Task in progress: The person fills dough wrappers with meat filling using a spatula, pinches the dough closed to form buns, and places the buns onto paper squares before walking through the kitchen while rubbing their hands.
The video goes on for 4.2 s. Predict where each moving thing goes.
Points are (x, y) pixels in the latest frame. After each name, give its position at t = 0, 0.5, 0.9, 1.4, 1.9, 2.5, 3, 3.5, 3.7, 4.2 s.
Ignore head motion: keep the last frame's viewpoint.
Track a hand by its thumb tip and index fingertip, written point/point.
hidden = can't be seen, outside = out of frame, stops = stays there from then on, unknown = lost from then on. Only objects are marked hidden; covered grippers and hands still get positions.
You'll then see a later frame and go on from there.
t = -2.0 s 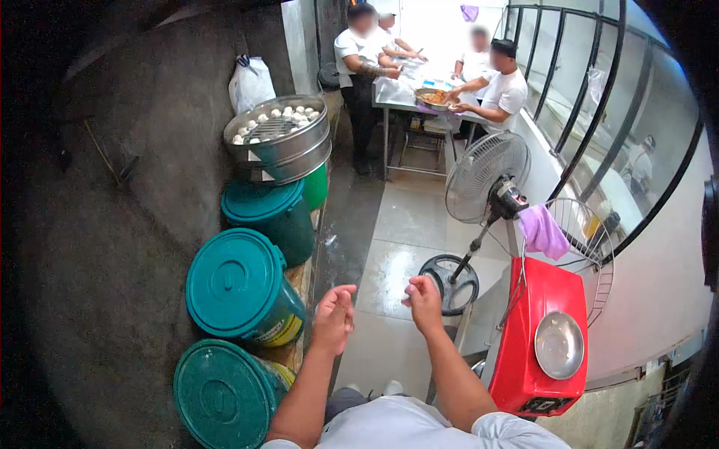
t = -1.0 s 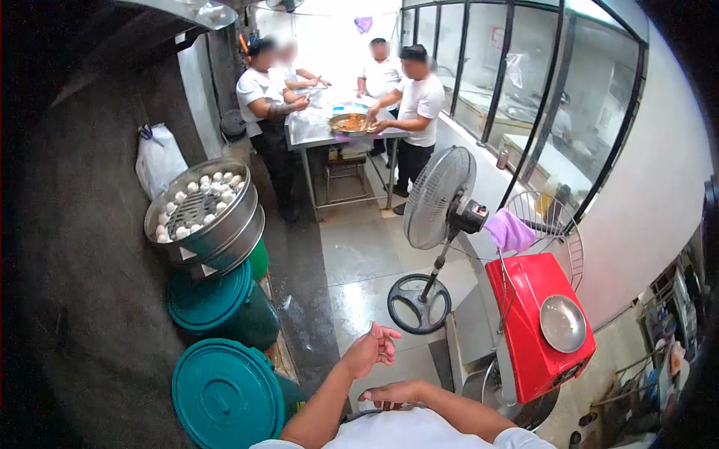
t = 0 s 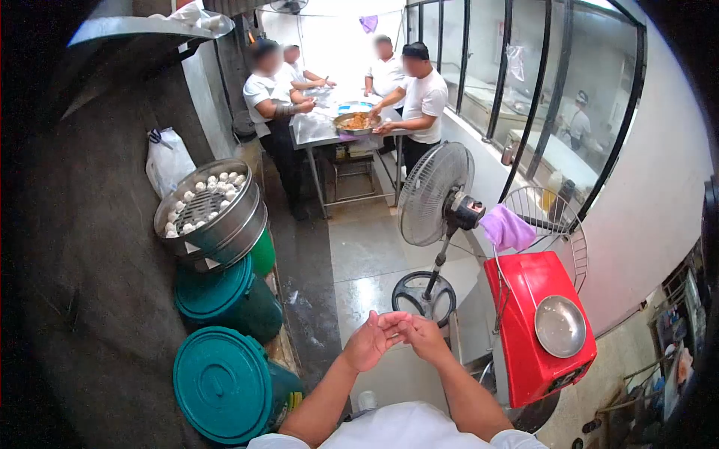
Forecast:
left hand: (368, 311)/(404, 317) (401, 349)/(425, 349) (382, 346)/(401, 344) (349, 313)/(366, 330) (357, 307)/(398, 309) (399, 341)/(415, 356) (419, 374)/(438, 383) (438, 390)/(455, 394) (428, 397)/(448, 402) (399, 398)/(438, 392)
right hand: (401, 324)/(396, 326) (424, 359)/(421, 362) (438, 354)/(438, 357) (400, 329)/(406, 334) (398, 314)/(393, 306) (434, 343)/(426, 357) (449, 413)/(443, 423) (448, 427)/(445, 437) (442, 430)/(440, 439) (432, 404)/(434, 389)

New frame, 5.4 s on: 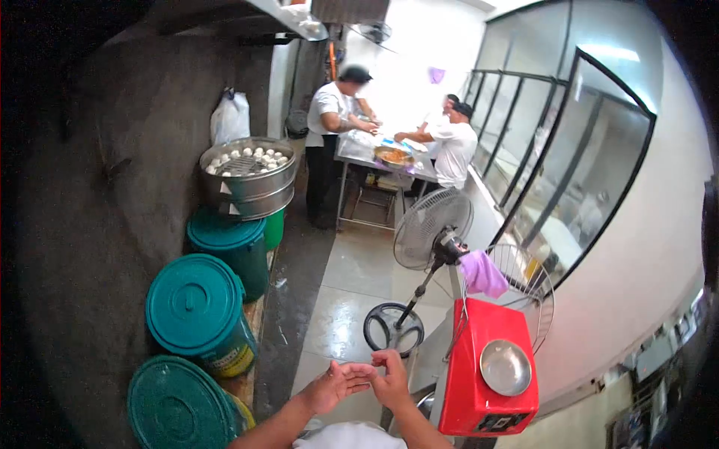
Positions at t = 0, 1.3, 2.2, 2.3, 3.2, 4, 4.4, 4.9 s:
left hand: (330, 361)/(371, 367) (309, 361)/(337, 370) (299, 358)/(327, 366) (297, 357)/(327, 365) (250, 298)/(289, 290) (276, 366)/(326, 372) (282, 365)/(327, 373) (275, 346)/(319, 350)
right hand: (370, 368)/(375, 358) (398, 373)/(437, 356) (482, 331)/(510, 320) (490, 336)/(511, 328) (343, 364)/(344, 350) (327, 378)/(330, 367) (345, 373)/(345, 369) (315, 372)/(317, 367)

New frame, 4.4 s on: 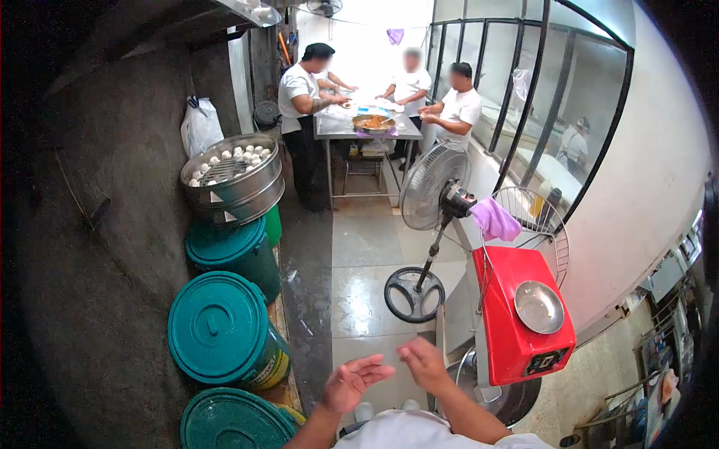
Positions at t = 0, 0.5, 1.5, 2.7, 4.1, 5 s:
left hand: (342, 367)/(386, 359) (326, 348)/(370, 338) (157, 408)/(168, 364) (303, 372)/(339, 360) outside outside
right hand: (401, 353)/(399, 348) (374, 362)/(373, 356) (129, 386)/(122, 371) (373, 347)/(375, 333) (457, 407)/(455, 396) outside

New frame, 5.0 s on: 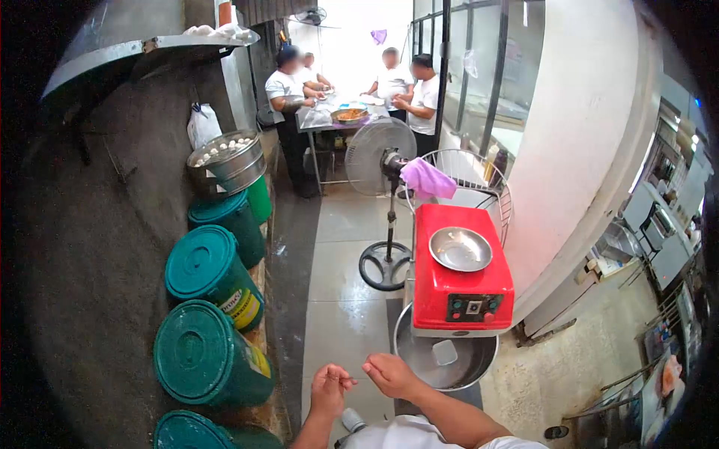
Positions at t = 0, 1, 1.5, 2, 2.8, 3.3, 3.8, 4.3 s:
left hand: (327, 369)/(344, 377) (376, 361)/(401, 365) (385, 368)/(394, 376) (508, 399)/(494, 410) (603, 382)/(598, 385) (601, 320)/(599, 333) (624, 316)/(618, 317) (632, 314)/(624, 321)
right hand: (364, 367)/(373, 369) (401, 367)/(405, 366) (414, 379)/(418, 381) (524, 396)/(527, 397) (598, 384)/(597, 383) (601, 329)/(601, 329) (621, 326)/(620, 327) (644, 318)/(645, 319)

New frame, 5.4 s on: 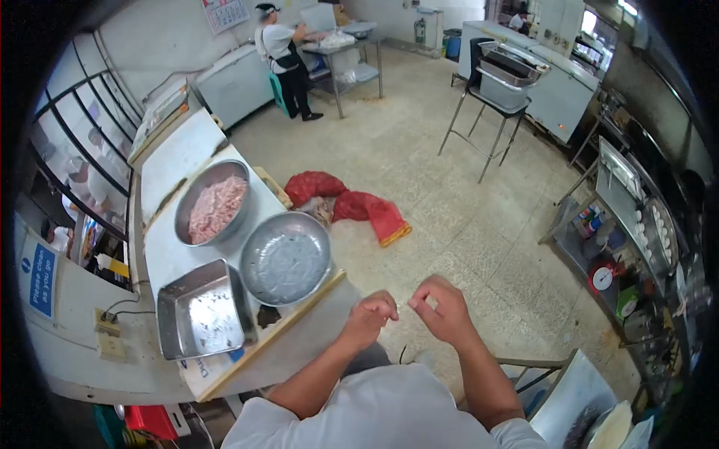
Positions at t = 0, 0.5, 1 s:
left hand: (389, 312)/(381, 322) (437, 165)/(442, 177) (423, 106)/(426, 112)
right hand: (415, 299)/(419, 298) (460, 164)/(462, 163) (446, 100)/(446, 99)

